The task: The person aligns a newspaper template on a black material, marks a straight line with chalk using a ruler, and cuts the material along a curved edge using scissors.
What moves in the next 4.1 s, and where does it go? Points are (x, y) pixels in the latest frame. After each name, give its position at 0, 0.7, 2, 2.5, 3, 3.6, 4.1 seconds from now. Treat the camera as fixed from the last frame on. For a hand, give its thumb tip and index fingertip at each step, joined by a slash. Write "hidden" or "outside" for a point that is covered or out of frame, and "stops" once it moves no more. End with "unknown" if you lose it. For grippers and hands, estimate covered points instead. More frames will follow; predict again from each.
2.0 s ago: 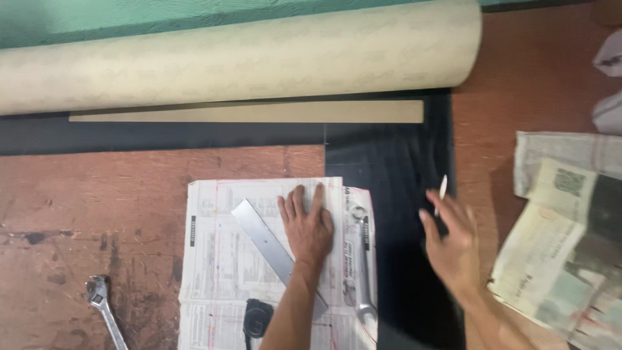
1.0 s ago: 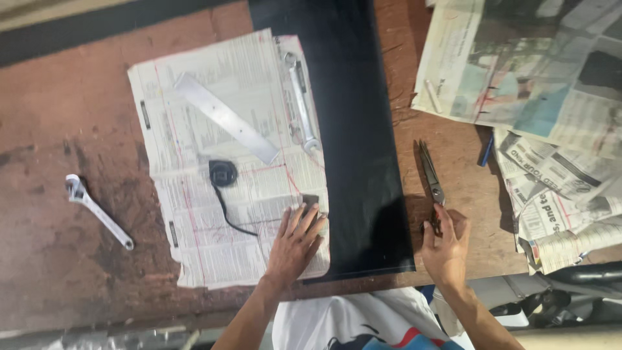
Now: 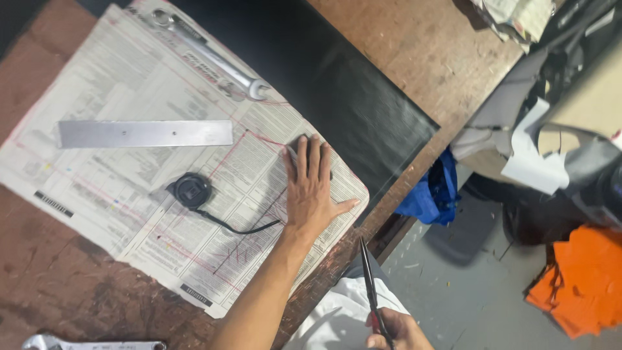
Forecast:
red and black scissors: (371, 294) (342, 264) stops
left hand: (357, 206)/(323, 144) (366, 215)/(321, 149) stops
right hand: (367, 339)/(370, 324) (311, 288)/(313, 288) stops

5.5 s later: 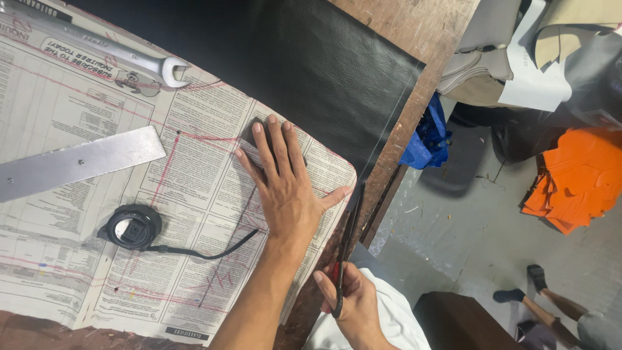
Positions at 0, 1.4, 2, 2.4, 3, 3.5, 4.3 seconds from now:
red and black scissors: (346, 248) (367, 235) (382, 221) (389, 216) (395, 197) (391, 187) (371, 176)
right hand: (317, 277)/(323, 276) (354, 269)/(357, 265) (378, 256)/(379, 249) (388, 249)/(391, 243) (401, 229)/(402, 216) (399, 219)/(401, 203) (383, 212)/(382, 196)

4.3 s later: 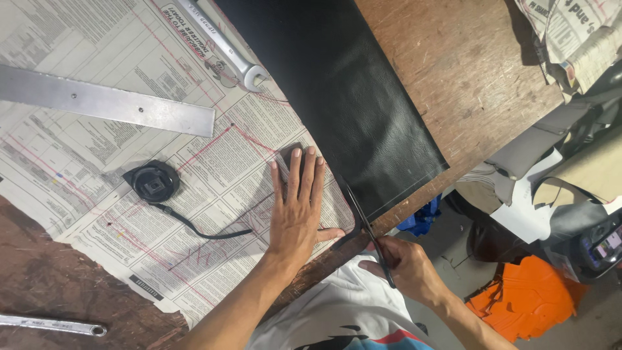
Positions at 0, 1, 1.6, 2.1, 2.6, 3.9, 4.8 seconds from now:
red and black scissors: (369, 231) (351, 204) (345, 196) (337, 180) (330, 178) (294, 132) (282, 109)
left hand: (343, 240)/(318, 161) (329, 239)/(312, 161) (326, 224)/(313, 167) (340, 247)/(315, 169) (336, 240)/(333, 190) (334, 242)/(336, 193) (335, 237)/(335, 186)
right hand: (365, 268)/(371, 254) (346, 244)/(358, 231) (340, 234)/(355, 227) (333, 222)/(345, 217) (325, 220)/(334, 213) (292, 172)/(301, 165) (279, 152)/(286, 143)

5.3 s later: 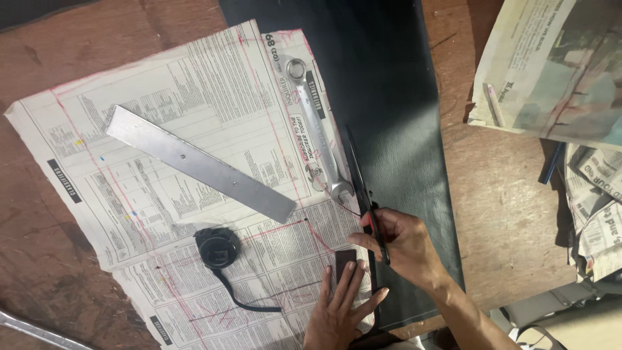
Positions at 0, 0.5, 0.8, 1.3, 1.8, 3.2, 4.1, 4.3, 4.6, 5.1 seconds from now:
red and black scissors: (366, 196) (360, 168) (355, 163) (355, 148) (349, 125) (338, 82) outside outside outside outside
left hand: (371, 328)/(387, 287) (378, 318)/(388, 286) (303, 177)/(302, 152) (296, 69)/(282, 30) (295, 67)/(280, 27) (293, 66)/(276, 21) (287, 59)/(272, 13) (288, 59)/(272, 12) (289, 59)/(274, 13) (290, 60)/(269, 14)
right hand: (355, 240)/(363, 232) (346, 215)/(353, 209) (346, 209)/(353, 202) (341, 193)/(349, 187) (334, 171)/(343, 165) (333, 134)/(342, 131) (433, 16)/(423, 5) (433, 12)/(427, 2) (430, 17)/(420, 4) (422, 18)/(416, 7)

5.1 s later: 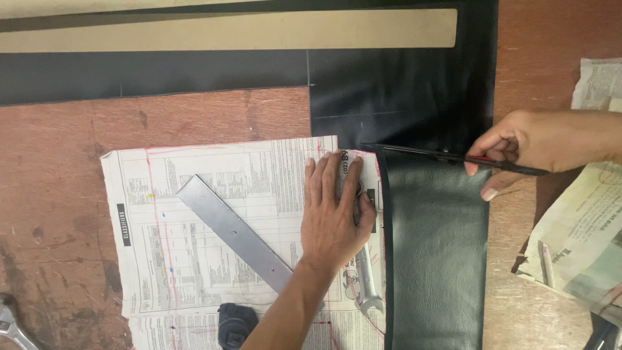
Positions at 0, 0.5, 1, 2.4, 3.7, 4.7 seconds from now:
red and black scissors: (449, 157) (441, 167) (424, 188) (357, 224) (415, 97) (383, 100)
left hand: (364, 199)/(357, 159) (364, 199)/(357, 161) (362, 200)/(354, 163) (357, 202)/(344, 170) (347, 191)/(335, 159) (346, 190)/(336, 157)
right hand: (490, 197)/(483, 178) (478, 210)/(474, 190) (441, 234)/(451, 219) (357, 246)/(360, 243) (465, 131)/(454, 110) (436, 137)/(434, 111)

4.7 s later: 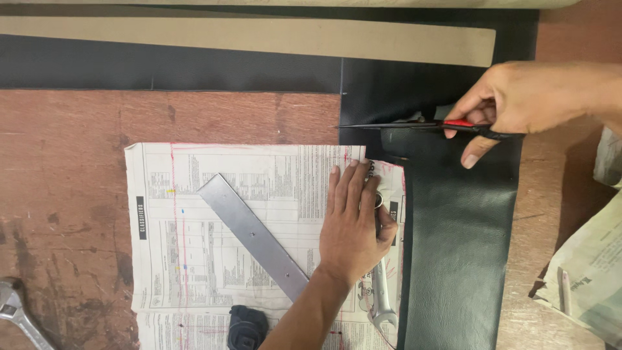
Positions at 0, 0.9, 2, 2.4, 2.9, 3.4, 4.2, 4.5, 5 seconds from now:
red and black scissors: (428, 124) outside outside stops
silver combination wrench: (379, 264) (379, 264) (89, 336) outside stops
black tape measure: (247, 328) (247, 328) (247, 328) (247, 328) (181, 280) (61, 263) outside stops
small dark pointed block: hidden outside outside (376, 348) outside outside outside stops
left hand: (382, 209)/(373, 176) (380, 205)/(364, 169) (78, 257)/(62, 243) (242, 340)/(236, 307) (200, 298)/(189, 272) (95, 271)/(84, 250) (81, 289)/(52, 264) (101, 308)/(79, 289) (102, 298)/(78, 279)
right hand: (472, 163)/(467, 137) outside outside outside outside outside (438, 343)/(441, 329) (372, 311)/(366, 272) (380, 288)/(366, 254)

